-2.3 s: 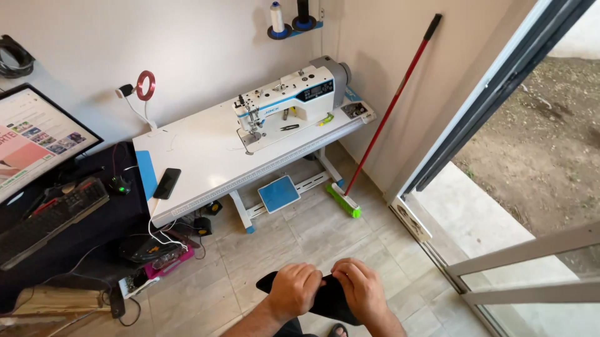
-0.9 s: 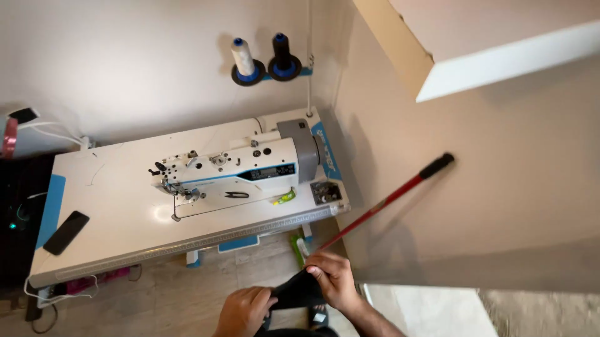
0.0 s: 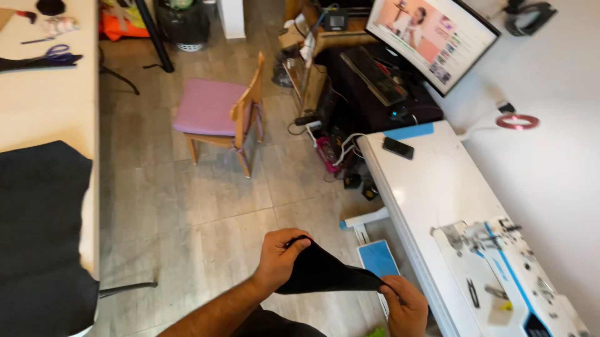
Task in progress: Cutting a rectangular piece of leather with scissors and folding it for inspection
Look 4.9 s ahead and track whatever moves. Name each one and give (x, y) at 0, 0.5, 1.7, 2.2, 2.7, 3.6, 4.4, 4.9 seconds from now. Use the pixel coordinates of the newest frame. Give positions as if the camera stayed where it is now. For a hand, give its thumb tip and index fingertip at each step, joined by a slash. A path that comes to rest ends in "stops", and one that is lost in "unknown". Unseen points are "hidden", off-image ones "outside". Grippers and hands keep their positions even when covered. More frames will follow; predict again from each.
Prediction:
folded black leather piece: (322, 272) (242, 218) (189, 151) (160, 155) (119, 174) (88, 150) (163, 68) (198, 64)
left hand: (310, 238)/(313, 239) (215, 186)/(219, 185) (137, 126)/(139, 130) (88, 140)/(94, 143) (43, 174)/(51, 174) (28, 159)/(27, 156) (150, 81)/(152, 84) (173, 63)/(176, 67)
right hand: (384, 284)/(382, 281) (301, 210)/(305, 204) (225, 120)/(220, 119) (202, 114)/(200, 115) (161, 124)/(159, 121) (124, 115)/(127, 119) (143, 49)/(142, 54) (189, 63)/(192, 61)

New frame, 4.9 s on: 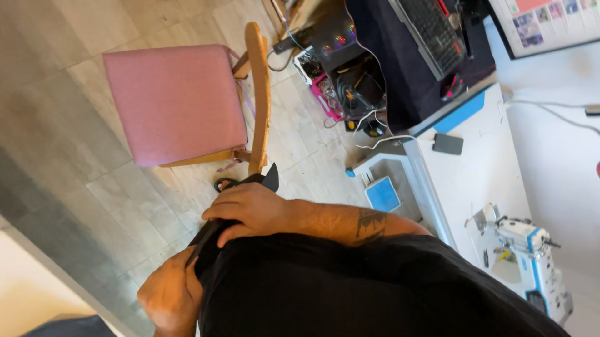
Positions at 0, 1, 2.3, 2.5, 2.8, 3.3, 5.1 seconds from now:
folded black leather piece: (223, 223) (90, 234) outside outside outside outside hidden
left hand: (188, 254)/(190, 247) outside outside outside outside outside unknown
right hand: (220, 247)/(206, 216) (167, 155)/(167, 160) outside outside unknown

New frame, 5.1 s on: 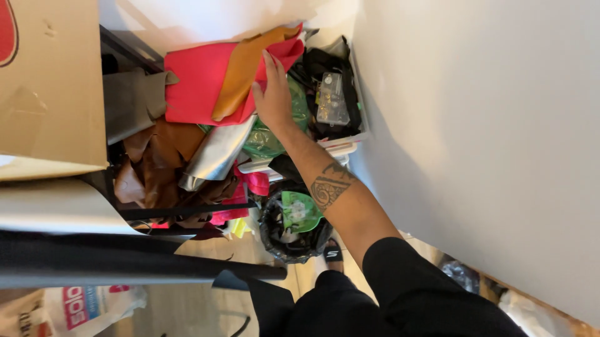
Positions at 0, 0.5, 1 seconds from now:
right hand: (256, 83)/(265, 49) (265, 330)/(257, 311) (252, 309)/(260, 296)

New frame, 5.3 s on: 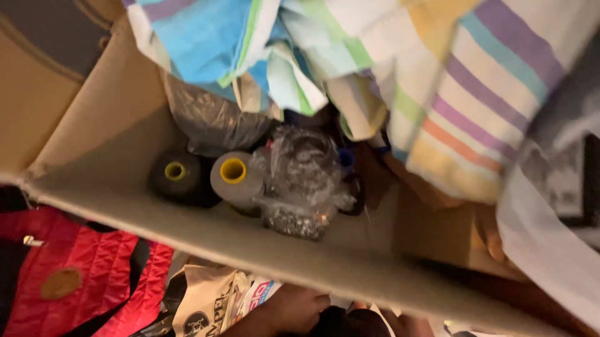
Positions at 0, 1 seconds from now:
left hand: (317, 324)/(319, 315) outside
right hand: (378, 301)/(379, 296) outside

